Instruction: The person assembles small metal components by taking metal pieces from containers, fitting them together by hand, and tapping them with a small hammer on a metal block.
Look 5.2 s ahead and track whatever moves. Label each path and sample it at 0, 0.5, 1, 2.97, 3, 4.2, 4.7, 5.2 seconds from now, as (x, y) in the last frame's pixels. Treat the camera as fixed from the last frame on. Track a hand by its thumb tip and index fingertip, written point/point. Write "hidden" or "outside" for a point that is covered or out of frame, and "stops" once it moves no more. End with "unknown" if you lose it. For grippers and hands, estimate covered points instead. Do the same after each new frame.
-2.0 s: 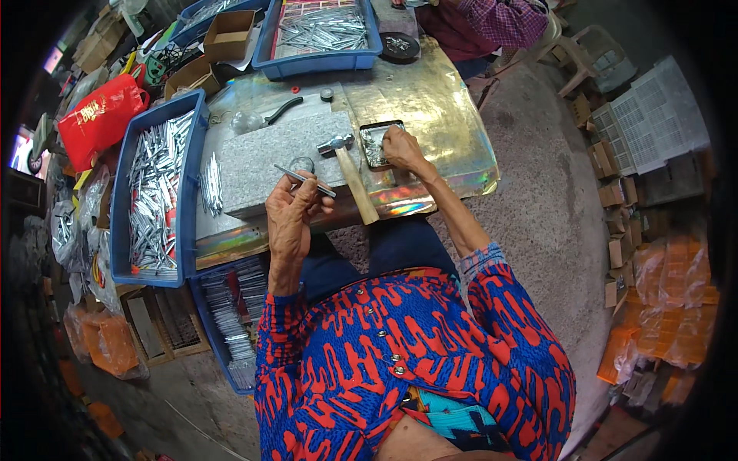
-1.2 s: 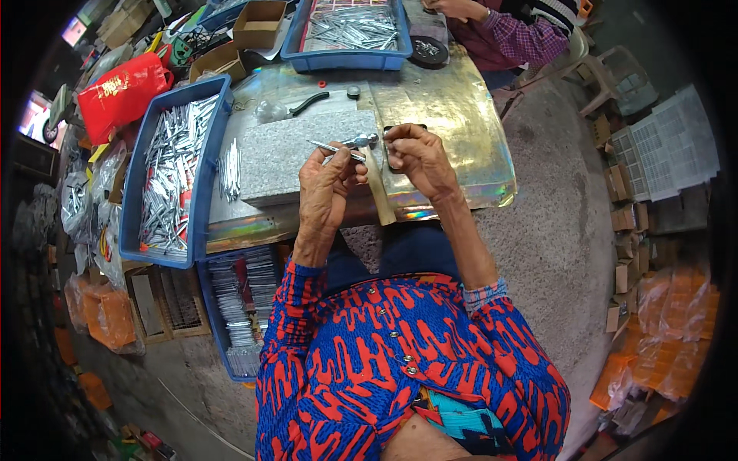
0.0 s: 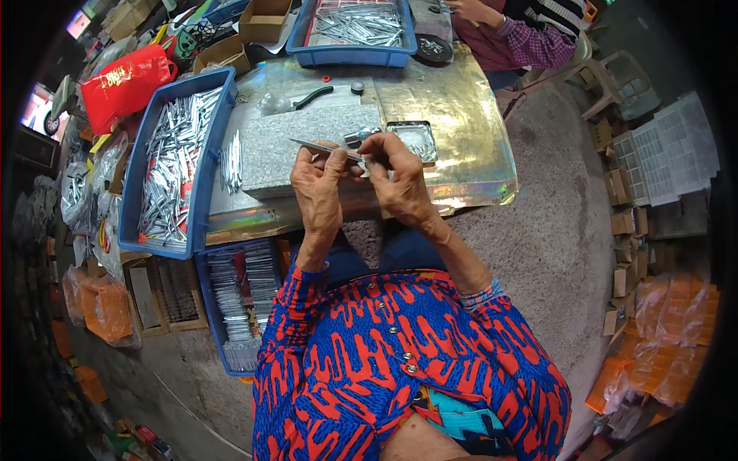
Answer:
wooden-handled hammer: (364, 136) (364, 136) (364, 136) hidden hidden (354, 150) (381, 160) (372, 175)
slim silver metal piece: (329, 150) (325, 156) (309, 146) (322, 148) (324, 148) (332, 148) (326, 148) (318, 130)
left hand: (341, 150)/(338, 147) (337, 155)/(331, 153) (322, 146)/(321, 144) stops
right hand: (370, 162)/(363, 150) (362, 166)/(360, 156) (351, 161)/(346, 143) (329, 147)/(331, 149) (330, 151)/(332, 150) (379, 175)/(390, 167) (392, 169)/(390, 186) (374, 151)/(376, 147)

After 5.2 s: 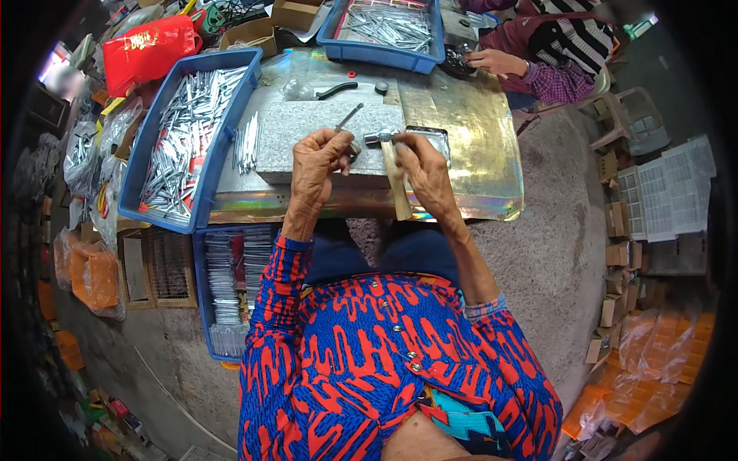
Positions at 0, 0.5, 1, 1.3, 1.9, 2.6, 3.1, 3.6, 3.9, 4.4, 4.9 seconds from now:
slim silver metal piece: (345, 121) (388, 137) hidden hidden hidden hidden hidden hidden hidden hidden hidden
slim silver metal piece: hidden hidden hidden hidden hidden hidden hidden (287, 175) (344, 171) (370, 159) (364, 141)
left hand: (345, 135)/(346, 141) (381, 161)/(378, 169) (269, 140)/(271, 143) (247, 141)/(244, 142) (193, 161)/(194, 160) (201, 175)/(196, 182) (158, 163)/(156, 166) (276, 165)/(283, 161) (345, 172)/(349, 165) (371, 157)/(372, 156) (366, 141)/(368, 138)
right hand: (396, 150)/(397, 147) (404, 121)/(385, 131) (400, 133)/(387, 132) (408, 150)/(400, 147) (432, 155)/(425, 151) (441, 160)/(435, 156) (441, 149)/(438, 147) (434, 154)/(437, 150) (434, 151)/(439, 149) (443, 142)/(439, 141) (421, 137)/(413, 133)

